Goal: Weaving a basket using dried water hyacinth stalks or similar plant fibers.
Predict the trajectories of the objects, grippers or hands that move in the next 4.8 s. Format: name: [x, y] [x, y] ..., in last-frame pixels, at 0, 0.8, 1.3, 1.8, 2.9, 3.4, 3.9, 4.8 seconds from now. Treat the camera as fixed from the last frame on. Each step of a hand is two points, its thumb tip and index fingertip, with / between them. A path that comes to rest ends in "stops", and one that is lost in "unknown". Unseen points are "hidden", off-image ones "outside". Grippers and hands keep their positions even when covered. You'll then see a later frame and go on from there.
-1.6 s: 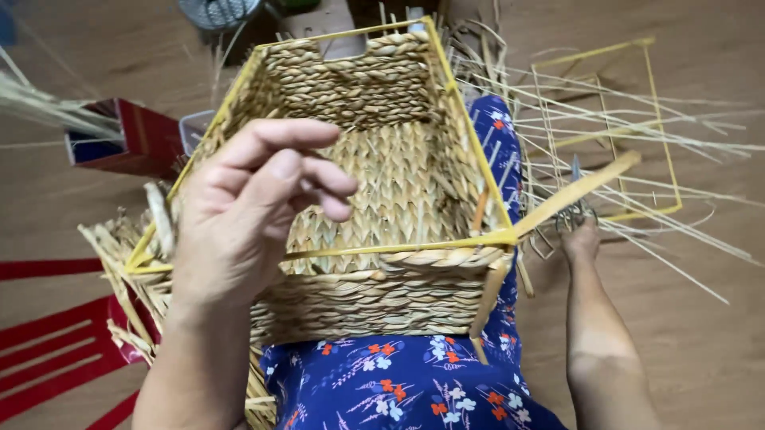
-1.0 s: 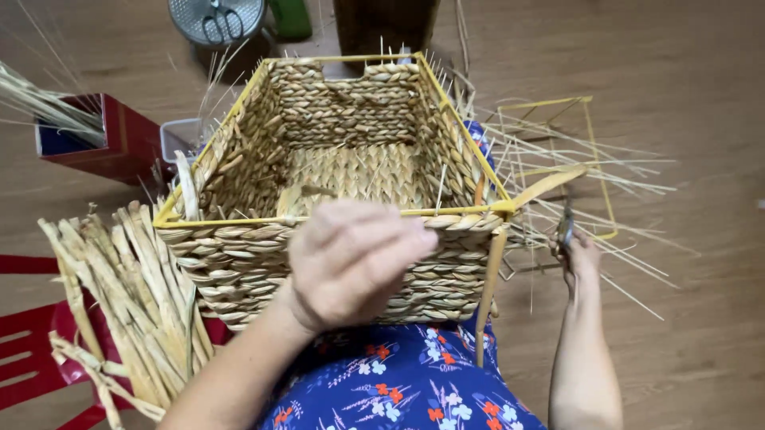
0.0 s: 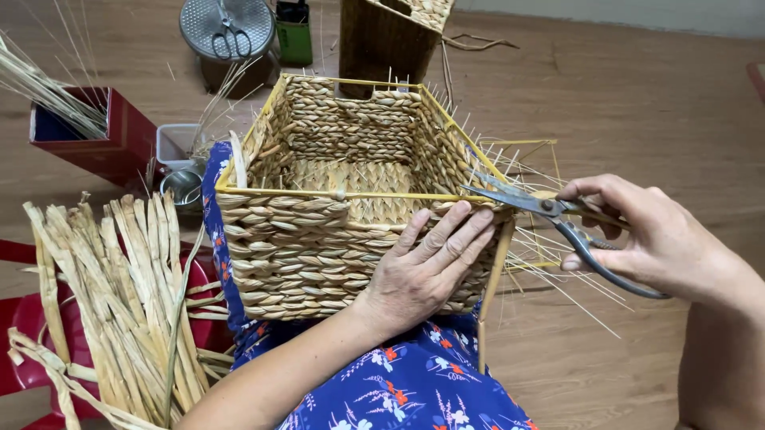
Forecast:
woven basket with yellow wire frame: [359, 197] [363, 195] [366, 197] [363, 201] [362, 195] [359, 194] [350, 201] [342, 181]
metal shears with dark loop handles: [562, 217] [504, 205] [473, 214] [565, 220] [532, 266] [535, 266] outside [558, 247]
left hand: [465, 259]/[488, 221] [464, 260]/[488, 227] [464, 263]/[491, 229] [455, 258]/[471, 228] [474, 217]/[454, 222] [478, 217]/[490, 200] [484, 204]/[476, 204] [463, 207]/[459, 219]
right hand: [562, 264]/[562, 196] [561, 253]/[556, 190] [550, 252]/[544, 188] [548, 253]/[569, 201] [496, 289]/[482, 252] [494, 291]/[485, 251] [584, 268]/[623, 261] [520, 285]/[534, 269]

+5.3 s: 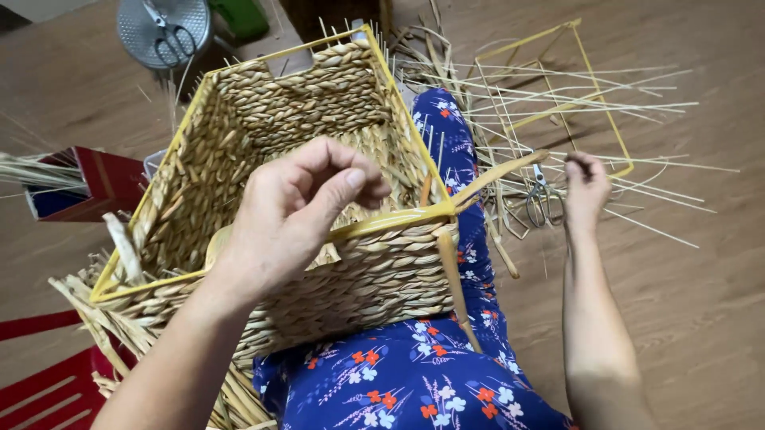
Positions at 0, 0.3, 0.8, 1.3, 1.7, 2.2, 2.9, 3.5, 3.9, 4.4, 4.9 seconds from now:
woven basket with yellow wire frame: [287, 197] [269, 216] [260, 233] [235, 248] [333, 274] [329, 196] [251, 231] [261, 224] [248, 230] [256, 219] [261, 221]
left hand: [363, 177]/[376, 180] [413, 225]/[412, 207] [414, 221]/[420, 219] [425, 213]/[404, 211] outside/[14, 427] [128, 225]/[142, 234] [154, 261]/[133, 259] [140, 260]/[122, 257] [145, 251]/[136, 243] [141, 249]/[129, 245] [146, 250]/[144, 239]
right hand: [570, 166]/[573, 158] [521, 223]/[517, 206] [488, 240]/[493, 223] [467, 169]/[462, 147] [506, 101]/[488, 88] [502, 172]/[507, 150] [257, 246]/[238, 240] [186, 252]/[182, 241] [196, 266]/[161, 244] [233, 235]/[237, 220] [218, 294]/[212, 277]

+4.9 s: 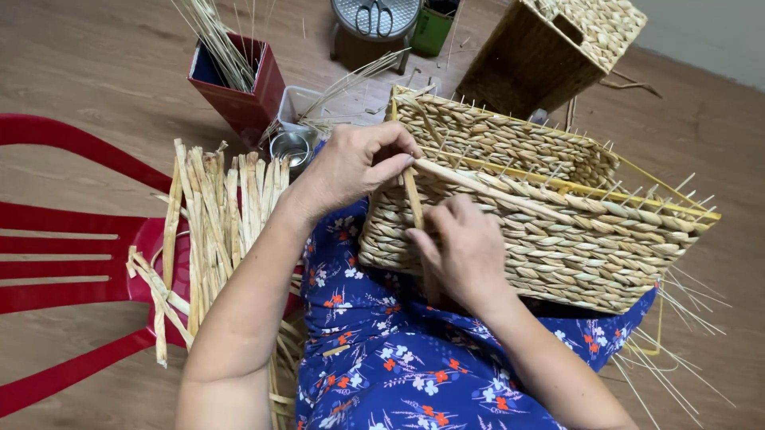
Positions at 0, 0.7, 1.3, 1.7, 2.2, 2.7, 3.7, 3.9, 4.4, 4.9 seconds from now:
left hand: [407, 160]/[410, 151] [419, 158]/[419, 150] [437, 167]/[445, 154] [430, 153]/[430, 135] [448, 168]/[447, 154] [455, 168]/[455, 158] [471, 178]/[472, 148] [472, 174]/[473, 161] [471, 168]/[470, 160] [470, 162]/[481, 151]
right hand: [416, 230]/[429, 215] [453, 172]/[451, 143] [485, 191]/[504, 188] [483, 224]/[469, 202] [478, 177]/[471, 147] [496, 190]/[507, 157] [533, 208]/[541, 197] [591, 206]/[565, 175] [470, 201]/[475, 188] [524, 199]/[552, 200]

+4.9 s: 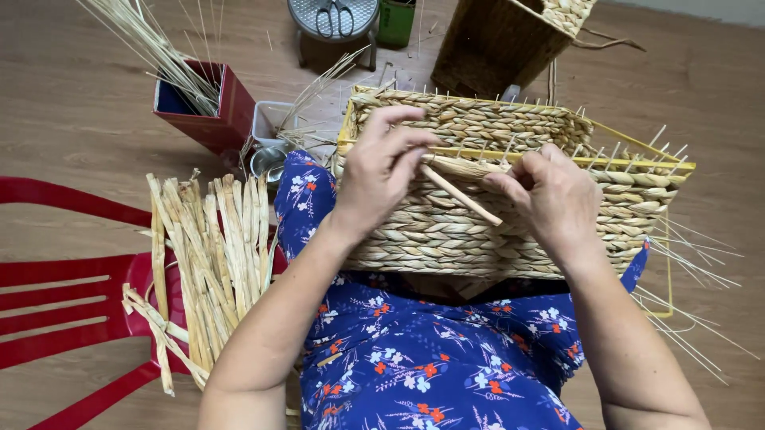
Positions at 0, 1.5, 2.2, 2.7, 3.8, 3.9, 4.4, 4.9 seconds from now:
woven basket with yellow wire frame: [496, 189] [498, 186] [478, 182] [478, 183] [467, 180] [467, 180] [482, 184] [484, 186]
dried water hyacinth stalk: hidden hidden hidden [198, 227] [558, 219] [567, 208] [597, 211] [573, 206]
left hand: [424, 153]/[432, 140] [457, 165]/[464, 154] [216, 246]/[194, 250] [205, 249]/[210, 242] [365, 287]/[370, 267] [362, 274]/[368, 253] [429, 172]/[429, 149] [425, 189]/[426, 177]
right hand: [491, 181]/[519, 177] [492, 168]/[508, 165] [578, 218]/[577, 217] [553, 219]/[550, 213] [724, 209]/[695, 212] outside/[757, 216] [599, 206]/[609, 199] [462, 174]/[467, 157]

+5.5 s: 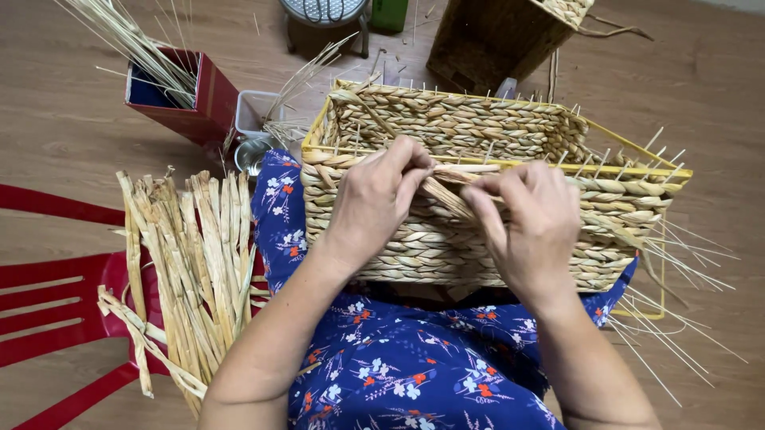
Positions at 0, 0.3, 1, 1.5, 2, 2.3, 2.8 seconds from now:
dried water hyacinth stalk: [580, 215] [593, 220] [528, 182] [500, 253] [508, 242] stops
left hand: [427, 170]/[420, 160] [443, 190]/[444, 154] [450, 166]/[451, 158] [466, 172]/[470, 161] [246, 224]/[244, 213] [216, 259]/[202, 258] [187, 253]/[186, 247]
right hand: [460, 196]/[476, 185] [484, 211]/[490, 197] [459, 197]/[465, 190] [504, 182]/[527, 183] [547, 192]/[551, 191] [556, 199]/[557, 200] [562, 207]/[564, 204]

